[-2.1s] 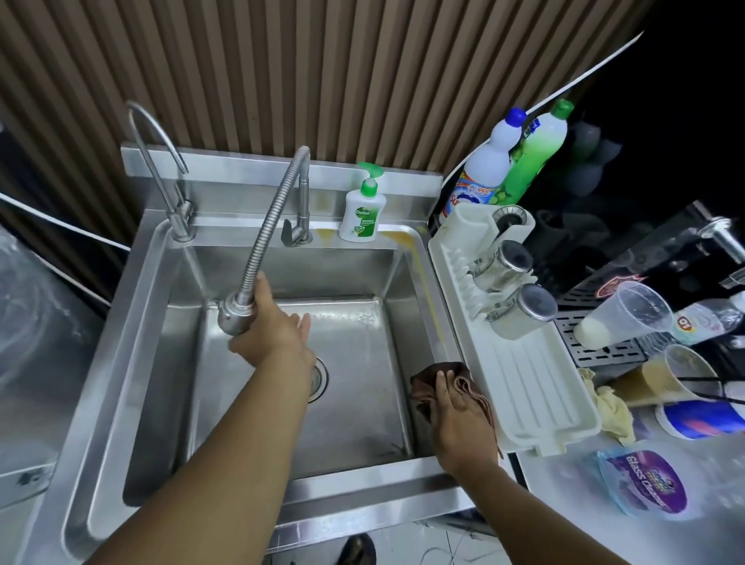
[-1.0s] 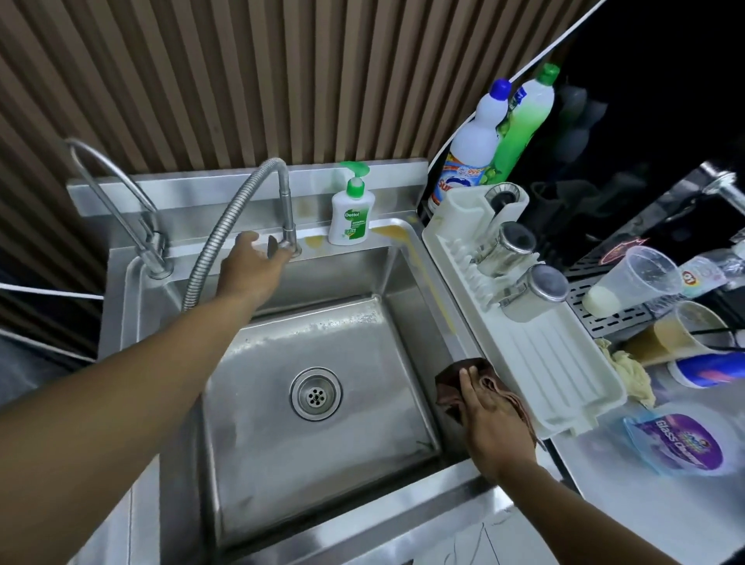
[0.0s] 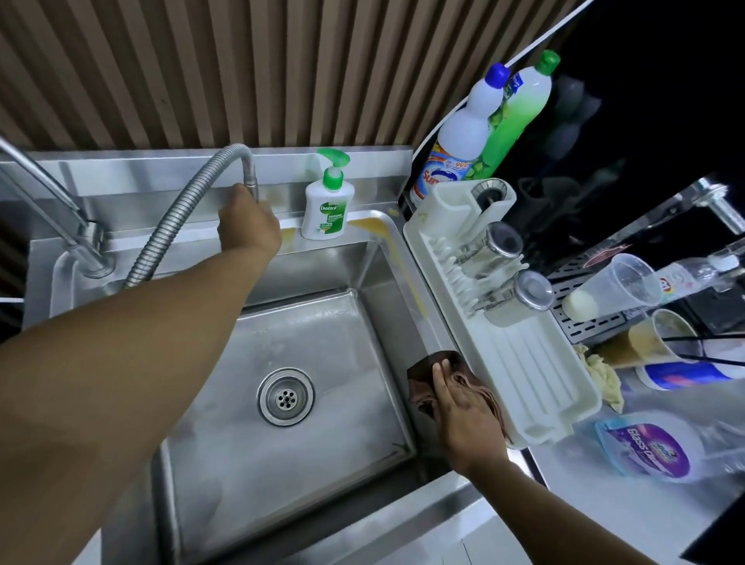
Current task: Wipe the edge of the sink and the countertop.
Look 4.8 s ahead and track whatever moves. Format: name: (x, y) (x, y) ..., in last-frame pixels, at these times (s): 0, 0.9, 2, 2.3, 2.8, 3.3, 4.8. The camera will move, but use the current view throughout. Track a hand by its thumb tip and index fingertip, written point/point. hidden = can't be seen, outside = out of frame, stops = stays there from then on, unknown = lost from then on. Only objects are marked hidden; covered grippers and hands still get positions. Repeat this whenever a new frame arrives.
brown cloth: (445, 384) (457, 395) (407, 286) (414, 300) (392, 251) (401, 271) (416, 342)
flexible metal faucet hose: (186, 200) (179, 202) (182, 203) (179, 206) (180, 211) (174, 210) (171, 207)
right hand: (440, 413)/(441, 366) (462, 447)/(451, 412) (400, 316)/(402, 276) (402, 341)/(409, 309) (379, 282)/(387, 241) (394, 332)/(400, 286) (400, 388)/(396, 348)

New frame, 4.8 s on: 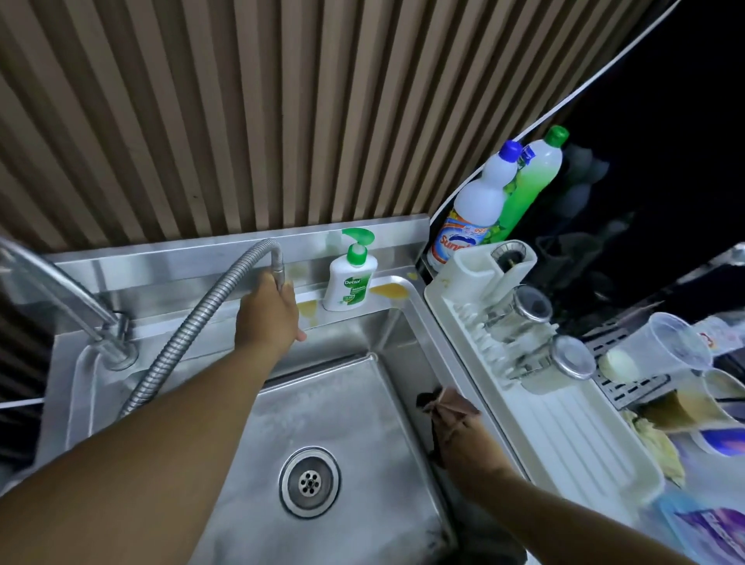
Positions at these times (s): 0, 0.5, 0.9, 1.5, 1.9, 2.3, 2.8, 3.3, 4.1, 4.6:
brown cloth: (448, 414) (429, 347) (417, 319) (414, 301) (408, 287) (404, 286) (399, 282) (351, 290) (336, 309) (337, 306)
white soap bottle with green pump: (350, 280) (350, 280) (350, 280) (356, 272) (330, 291) (294, 324) (284, 330) (267, 338) (266, 350) (265, 352)
left hand: (287, 277)/(285, 290) (287, 279)/(284, 290) (292, 298)/(269, 284) (377, 257)/(353, 261) (351, 263)/(325, 281) (310, 299)/(292, 315) (302, 306)/(282, 323) (283, 315)/(268, 320) (285, 322)/(269, 329) (285, 328)/(271, 333)
right hand: (436, 470)/(427, 421) (424, 388)/(427, 362) (397, 339)/(409, 311) (391, 332)/(414, 293) (385, 314)/(410, 275) (387, 309)/(403, 269) (382, 304)/(388, 267) (354, 300)/(348, 274) (329, 339)/(323, 310) (322, 332)/(316, 306)

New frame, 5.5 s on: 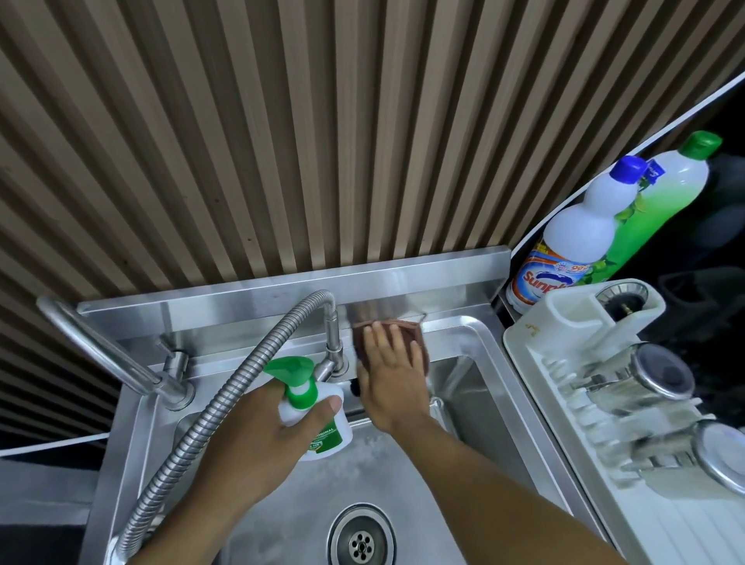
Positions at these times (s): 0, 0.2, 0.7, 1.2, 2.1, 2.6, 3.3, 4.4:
brown cloth: (390, 346) (457, 331) (465, 321) (379, 352) (394, 346) (458, 330) (404, 358) (501, 248)
white soap bottle with green pump: (312, 419) (317, 417) (318, 412) (316, 417) (315, 419) (319, 417) (328, 420) (329, 412)
left hand: (333, 394)/(317, 402) (336, 392)/(321, 397) (337, 390)/(325, 396) (338, 393)/(323, 399) (340, 397)/(325, 395) (338, 395)/(321, 399) (349, 397)/(324, 406) (351, 391)/(327, 403)
right hand: (362, 361)/(370, 326) (427, 330)/(454, 311) (452, 314)/(483, 305) (350, 372)/(347, 344) (365, 354)/(369, 329) (440, 339)/(456, 314) (394, 356)/(389, 343) (486, 251)/(518, 240)

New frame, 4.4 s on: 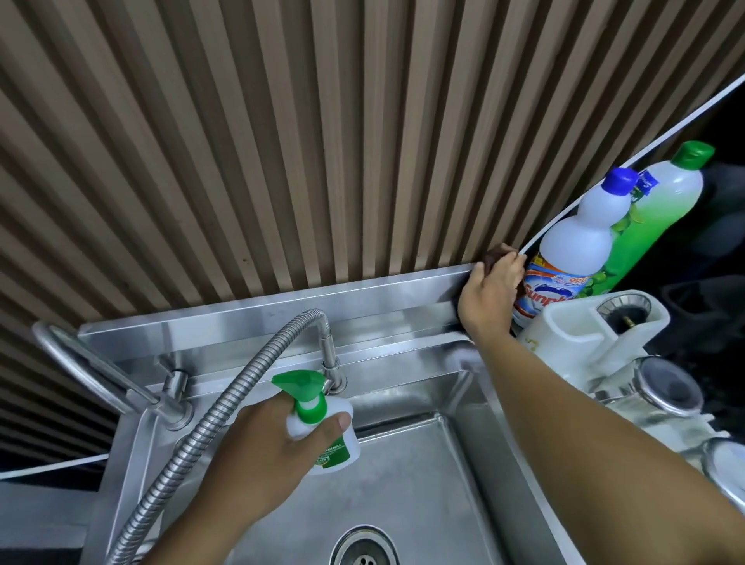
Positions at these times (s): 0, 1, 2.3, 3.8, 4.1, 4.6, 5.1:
brown cloth: (498, 262) (473, 327) (450, 343) (418, 348) (478, 331) (446, 426) (413, 388)
white soap bottle with green pump: (321, 432) (317, 429) (324, 440) (314, 437) (310, 448) stops
left hand: (343, 411)/(320, 423) (338, 411)/(317, 423) (345, 417)/(323, 425) (338, 414)/(315, 417) (329, 424)/(304, 434) (329, 430)/(304, 443) (327, 428)/(297, 445)
right hand: (482, 265)/(515, 253) (451, 338)/(468, 331) (428, 365)/(443, 335) (396, 368)/(410, 335) (451, 341)/(478, 323) (453, 423)/(444, 410) (443, 366)/(431, 365)

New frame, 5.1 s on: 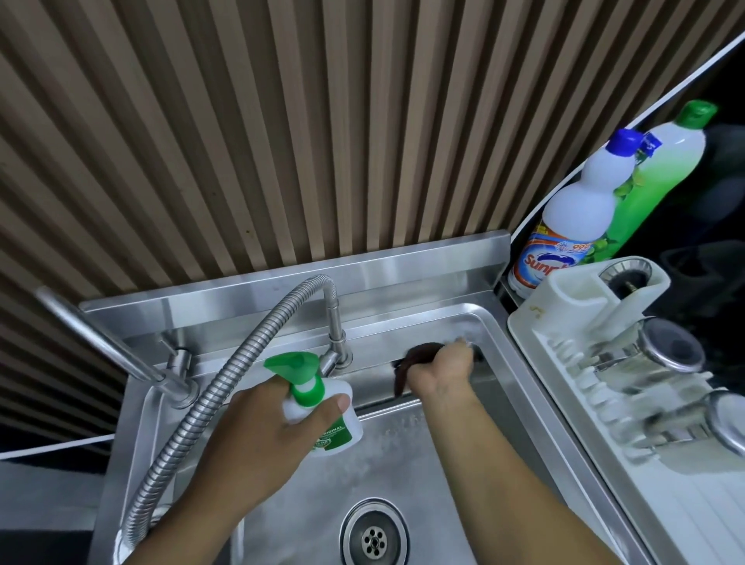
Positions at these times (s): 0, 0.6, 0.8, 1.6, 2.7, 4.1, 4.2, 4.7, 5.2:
brown cloth: (419, 360) (421, 361) (431, 358) (464, 315) (435, 323) (473, 305) (482, 299) (469, 328) (475, 344)
white soap bottle with green pump: (320, 415) (321, 410) (322, 410) (324, 410) (346, 391) (333, 399) (333, 399) (338, 414) (342, 407)
left hand: (340, 393)/(311, 412) (342, 390)/(320, 399) (346, 389)/(323, 398) (344, 389)/(323, 402) (369, 373)/(348, 376) (357, 380)/(336, 379) (357, 382)/(335, 384) (357, 394)/(334, 409) (361, 388)/(335, 401)
right hand: (448, 338)/(436, 336) (456, 342)/(441, 329) (455, 337)/(459, 347) (431, 327)/(444, 303) (421, 353)/(416, 322) (442, 317)/(464, 299) (452, 309)/(475, 294) (467, 373)/(470, 338) (474, 392)/(468, 354)

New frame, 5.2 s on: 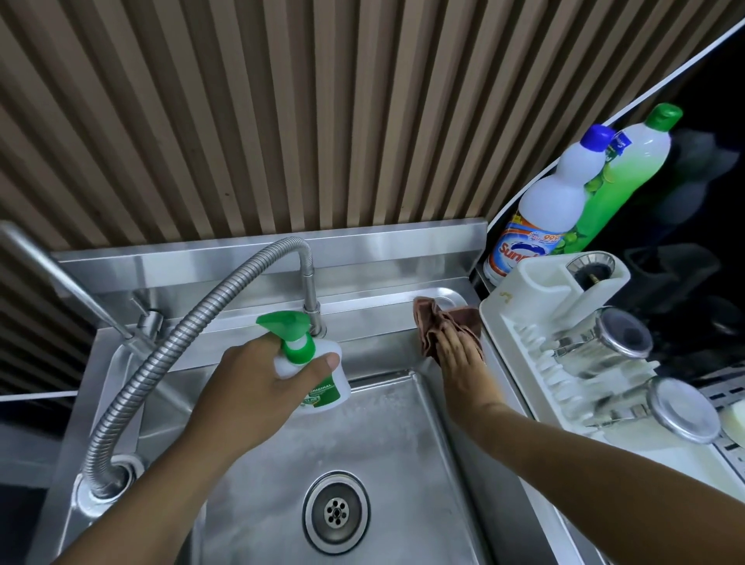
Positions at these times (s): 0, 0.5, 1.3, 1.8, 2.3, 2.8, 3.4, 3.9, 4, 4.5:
brown cloth: (446, 325) (456, 363) (450, 347) (453, 341) (463, 357) (480, 386) (524, 483) outside outside outside
white soap bottle with green pump: (311, 373) (379, 293) stops
left hand: (329, 352)/(303, 365) (405, 279)/(377, 286) (405, 284)/(362, 260) (380, 349)/(355, 332) (461, 367)/(457, 345) (494, 395)/(472, 374) (535, 488)/(524, 456) outside outside outside
right hand: (441, 371)/(438, 334) (454, 417)/(439, 379) (432, 394)/(431, 350) (446, 380)/(433, 357) (474, 386)/(466, 333) (497, 422)/(478, 370) (553, 517)/(519, 458) outside outside outside

